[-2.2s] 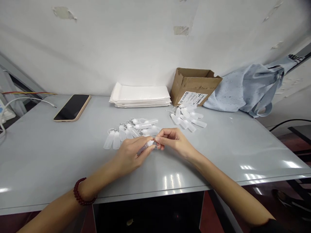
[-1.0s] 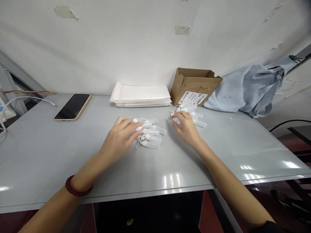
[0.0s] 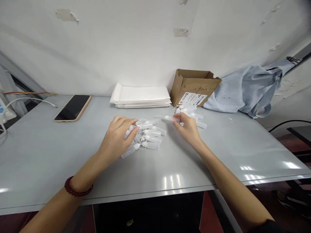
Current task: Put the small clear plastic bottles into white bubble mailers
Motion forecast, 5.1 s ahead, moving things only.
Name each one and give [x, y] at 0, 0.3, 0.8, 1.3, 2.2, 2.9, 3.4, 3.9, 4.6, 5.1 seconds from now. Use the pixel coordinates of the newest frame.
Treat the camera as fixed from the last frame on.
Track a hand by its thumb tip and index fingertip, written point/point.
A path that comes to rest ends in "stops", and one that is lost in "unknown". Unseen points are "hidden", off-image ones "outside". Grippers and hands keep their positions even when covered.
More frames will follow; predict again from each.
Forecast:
small clear plastic bottle: [171, 119] [166, 120] [160, 130] [157, 130] [156, 130] [156, 131] [155, 132] stops
left hand: [137, 127]/[139, 123] [139, 129]/[142, 124] [139, 127]/[141, 128] [142, 130]/[145, 133] [141, 130]/[144, 132] [142, 130]/[143, 133] [142, 131]/[144, 135] [143, 132]/[144, 136] [144, 132]/[145, 134] [144, 133]/[146, 137]
right hand: [173, 121]/[173, 117] [170, 119]/[169, 118] [165, 127]/[160, 127] [162, 129]/[158, 129] [161, 129]/[157, 129] [161, 130]/[156, 129] [160, 130]/[155, 130] [159, 132]/[154, 132] stops

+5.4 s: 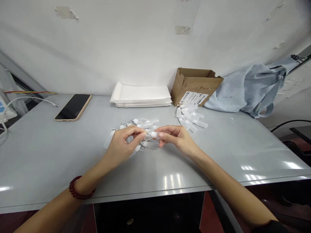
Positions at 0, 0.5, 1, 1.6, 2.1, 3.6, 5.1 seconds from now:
small clear plastic bottle: [156, 134] [156, 135] [158, 131] [157, 136] [149, 126] [149, 126] hidden
small clear plastic bottle: hidden hidden hidden hidden [180, 115] [171, 115] [158, 129]
left hand: [146, 134]/[147, 137] [146, 135]/[147, 138] [147, 134]/[149, 130] [147, 137]/[149, 140] [136, 128]/[138, 131] [136, 125]/[138, 124] [142, 129]/[143, 136]
right hand: [160, 134]/[154, 133] [159, 134]/[154, 134] [163, 130]/[156, 130] [160, 134]/[155, 135] [173, 117]/[174, 111] [178, 113]/[177, 115] [166, 126]/[164, 125]

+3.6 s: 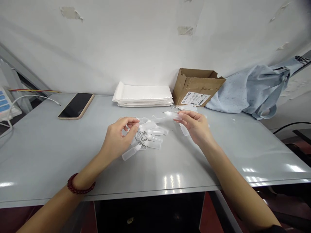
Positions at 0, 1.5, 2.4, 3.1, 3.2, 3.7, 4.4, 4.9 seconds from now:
small clear plastic bottle: [173, 115] [160, 129] [159, 129] [158, 131] [158, 132] [158, 133] [159, 131] [159, 135]
left hand: [138, 125]/[140, 124] [144, 128]/[145, 136] [145, 129]/[144, 136] [146, 132]/[145, 140] [146, 133]/[146, 140] [147, 133]/[147, 139] [148, 132]/[148, 137] [149, 135]/[148, 142]
right hand: [180, 113]/[179, 115] [167, 126]/[166, 125] [168, 126]/[166, 125] [166, 127]/[166, 129] [165, 127]/[165, 130] [164, 128]/[163, 130] [161, 129]/[156, 130] [159, 134]/[154, 135]

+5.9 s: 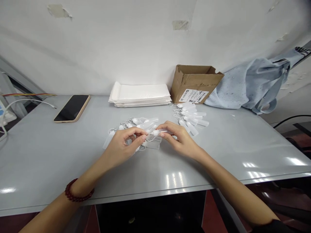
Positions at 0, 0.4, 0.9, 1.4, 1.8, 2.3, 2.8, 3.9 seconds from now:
small clear plastic bottle: [159, 133] [157, 135] [158, 136] [157, 133] [139, 120] stops
small clear plastic bottle: [185, 127] [185, 127] [185, 127] [185, 127] [185, 127] [182, 124] [168, 131] [162, 138]
left hand: [146, 136]/[148, 138] [147, 137]/[148, 140] [146, 139]/[149, 142] [145, 136]/[147, 139] [128, 124]/[127, 127] [127, 123]/[128, 125] [136, 126]/[138, 125] [148, 138]/[151, 141]
right hand: [161, 134]/[155, 131] [158, 136]/[154, 133] [157, 138]/[153, 135] [157, 137]/[154, 130] [180, 119]/[182, 118] [182, 127]/[183, 125] [166, 131]/[164, 132] [161, 137]/[156, 140]

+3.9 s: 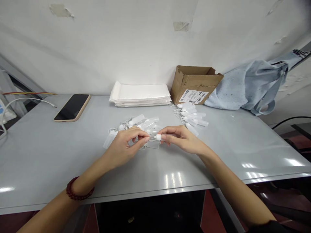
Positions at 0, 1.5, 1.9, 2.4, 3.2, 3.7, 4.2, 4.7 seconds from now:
small clear plastic bottle: [162, 137] [161, 138] [160, 139] [160, 139] [160, 139] [159, 141] [159, 141] [143, 118]
left hand: [148, 138]/[151, 141] [148, 139]/[150, 144] [148, 140]/[150, 144] [148, 140]/[151, 144] [148, 140]/[151, 143] [148, 142]/[151, 146] [149, 142]/[151, 146] [134, 126]/[134, 126]
right hand: [161, 137]/[156, 140] [160, 138]/[153, 139] [159, 139]/[153, 140] [158, 139]/[152, 140] [158, 140]/[152, 140] [157, 142]/[150, 142] [156, 142]/[150, 142] [185, 123]/[187, 120]

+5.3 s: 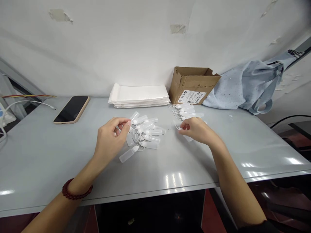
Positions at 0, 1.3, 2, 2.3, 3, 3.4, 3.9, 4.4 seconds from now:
small clear plastic bottle: [186, 135] [162, 141] [161, 136] stops
left hand: [130, 124]/[131, 123] [143, 134]/[145, 135] [147, 136]/[149, 137] [148, 137]/[149, 138] [148, 137]/[149, 138] [148, 138]/[149, 140] stops
right hand: [179, 131]/[181, 132] [159, 139]/[154, 139] [160, 136]/[156, 139] [159, 137]/[155, 141] [158, 137]/[156, 141] [156, 138]/[152, 140] stops

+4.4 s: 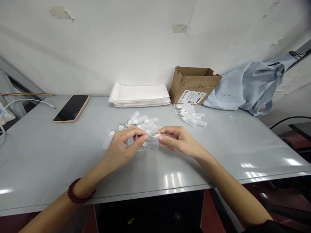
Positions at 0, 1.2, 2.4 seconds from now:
left hand: [147, 137]/[148, 141] [148, 139]/[149, 146] [150, 140]/[150, 147]

